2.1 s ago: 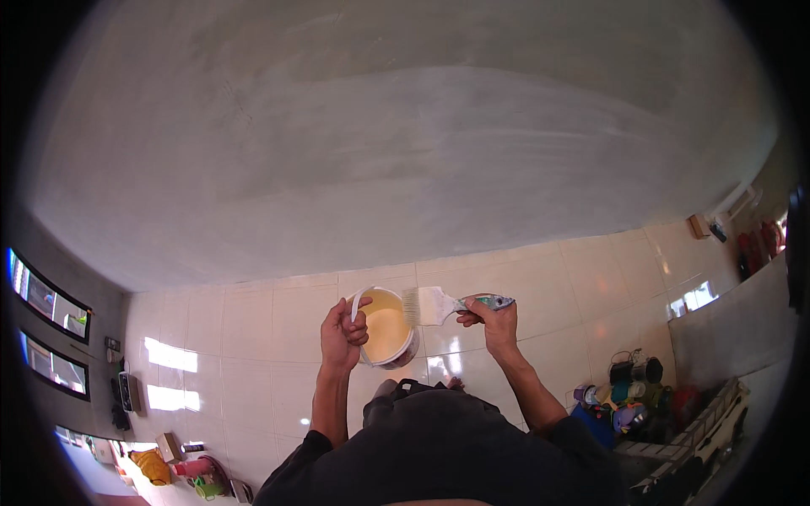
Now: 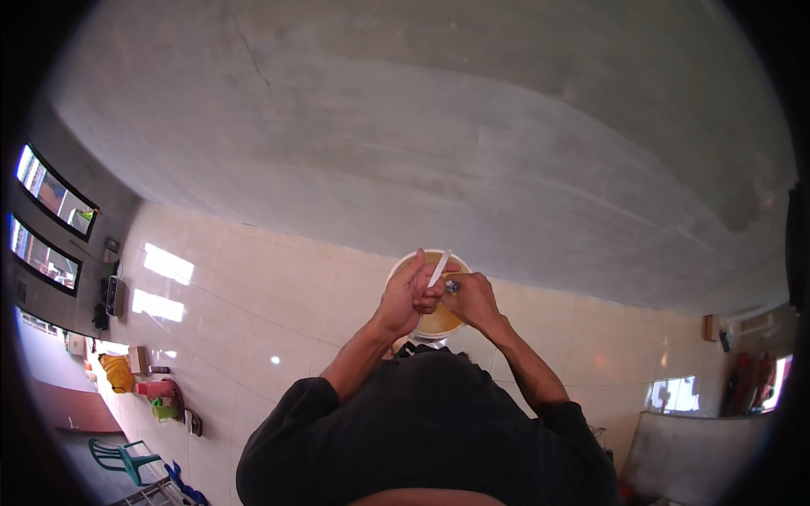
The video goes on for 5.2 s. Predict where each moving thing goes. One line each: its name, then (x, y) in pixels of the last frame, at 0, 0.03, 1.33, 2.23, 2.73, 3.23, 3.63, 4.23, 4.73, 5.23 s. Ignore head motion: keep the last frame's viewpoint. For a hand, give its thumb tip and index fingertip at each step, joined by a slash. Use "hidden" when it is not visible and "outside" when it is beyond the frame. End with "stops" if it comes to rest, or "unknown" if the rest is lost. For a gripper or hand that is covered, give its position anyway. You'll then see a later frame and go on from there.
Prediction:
white paint bucket: (429, 296) (430, 296) (422, 288) (432, 284) (433, 283) (439, 281) stops
paint brush: (449, 287) (450, 287) (451, 287) (445, 284) (442, 283) (463, 274) (436, 287) (458, 278) (444, 282) (448, 284)
left hand: (414, 248)/(458, 267) (415, 249)/(458, 268) (419, 246)/(456, 268) (409, 222)/(458, 257) (411, 220)/(461, 256) (411, 225)/(458, 256) (408, 224)/(451, 253) (407, 222)/(454, 250) (402, 225)/(450, 249) (396, 232)/(445, 249)
right hand: (443, 292)/(448, 291) (442, 292)/(447, 291) (441, 291)/(443, 277) (436, 282)/(433, 279) (440, 285)/(441, 284) (458, 282)/(464, 278) (430, 292)/(434, 292) (461, 286)/(465, 280) (442, 288)/(447, 279) (451, 289)/(455, 282)

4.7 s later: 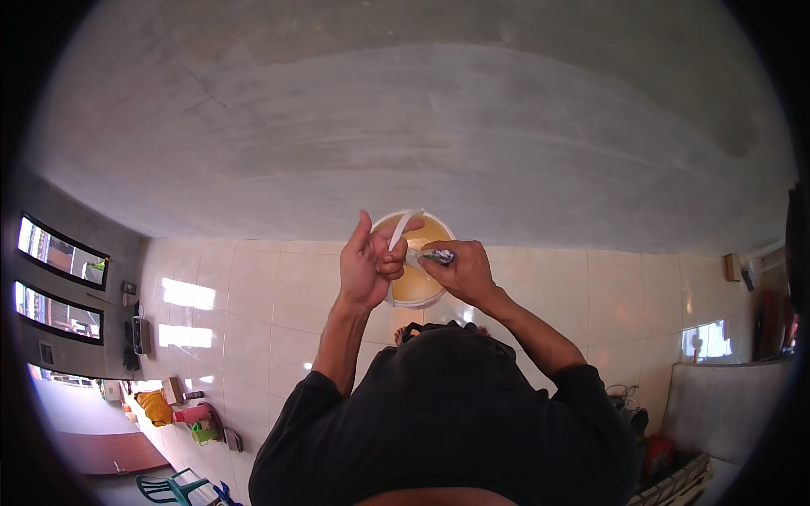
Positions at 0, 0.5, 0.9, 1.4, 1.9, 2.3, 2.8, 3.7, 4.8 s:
white paint bucket: (410, 258) (417, 260) (419, 260) (412, 261) (413, 265) (425, 265) stops
paint brush: (427, 256) (432, 257) (430, 260) (434, 261) (450, 248) (566, 231) (496, 82) (396, 69) (548, 98)
left hand: (359, 209)/(421, 222) (358, 217)/(417, 223) (361, 219)/(420, 226) (366, 210)/(426, 222) (367, 208)/(429, 222) (354, 213)/(420, 218) (350, 218)/(409, 216) (348, 217)/(403, 224) (337, 218)/(391, 221)
right hand: (425, 263)/(430, 252) (435, 263)/(439, 254) (430, 266)/(433, 255) (432, 268)/(437, 261) (449, 256)/(454, 243) (584, 251)/(582, 240) (511, 95)/(508, 87) (396, 84)/(405, 67) (552, 109)/(557, 104)

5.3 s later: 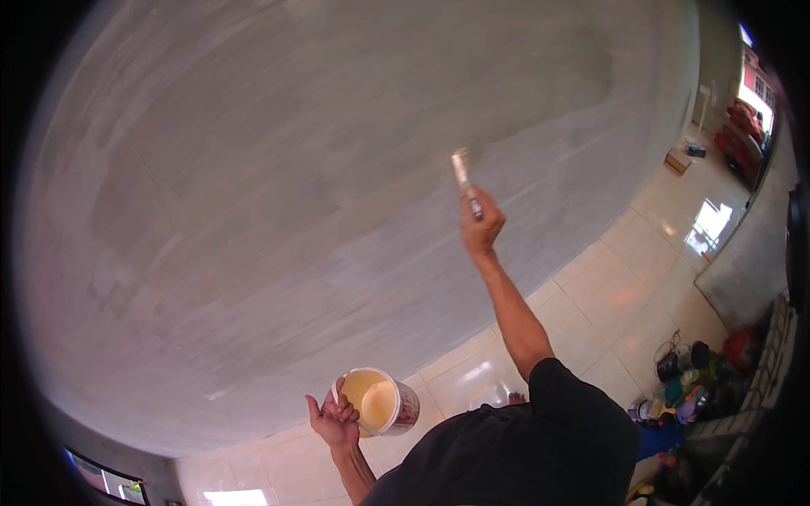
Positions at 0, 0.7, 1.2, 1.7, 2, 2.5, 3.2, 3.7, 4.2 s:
white paint bucket: (376, 401) (379, 399) (376, 401) (370, 400) (368, 402) (363, 405) (352, 407) (349, 408) (355, 404)
paint brush: (467, 186) (534, 172) (363, 265) (403, 206) (291, 265) (336, 293) (375, 382) (373, 386) (372, 390)
left hand: (303, 395)/(342, 380) (302, 392)/(342, 378) (300, 398)/(339, 380) (308, 397)/(346, 378) (316, 397)/(350, 380) (317, 406)/(337, 384) (325, 397)/(348, 371) (320, 397)/(349, 372) (316, 401)/(349, 375)
right hand: (465, 194)/(471, 184) (532, 177)/(535, 173) (372, 276)/(373, 262) (402, 221)/(407, 207) (293, 282)/(292, 265) (345, 297)/(344, 287) (373, 391)/(375, 386) (367, 401)/(366, 399) (378, 390)/(376, 387)

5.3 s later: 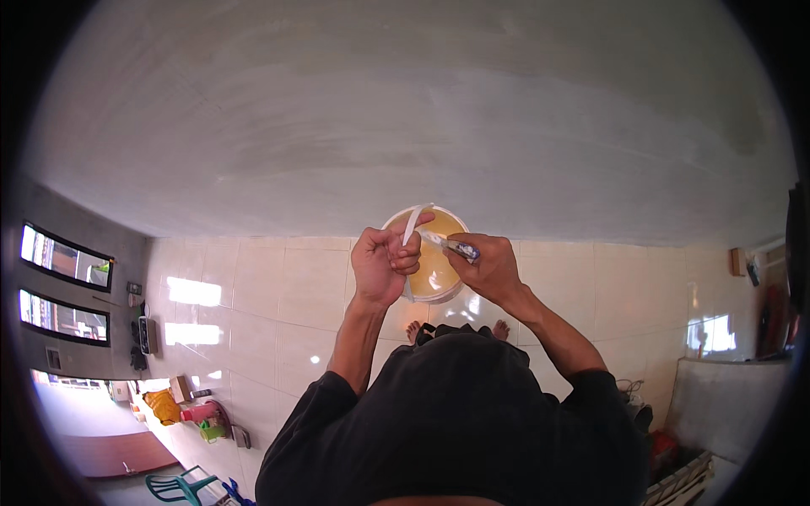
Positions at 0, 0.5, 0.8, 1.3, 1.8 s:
paint brush: (447, 244) (450, 235) (455, 239) (488, 248) (491, 105)
left hand: (384, 228)/(430, 217) (396, 229)/(436, 214) (391, 230)/(435, 215) (385, 226)/(431, 214) (362, 234)/(403, 218)
right hand: (449, 254)/(451, 243) (448, 244)/(451, 232) (455, 250)/(457, 235) (504, 247)/(501, 242) (503, 116)/(502, 106)

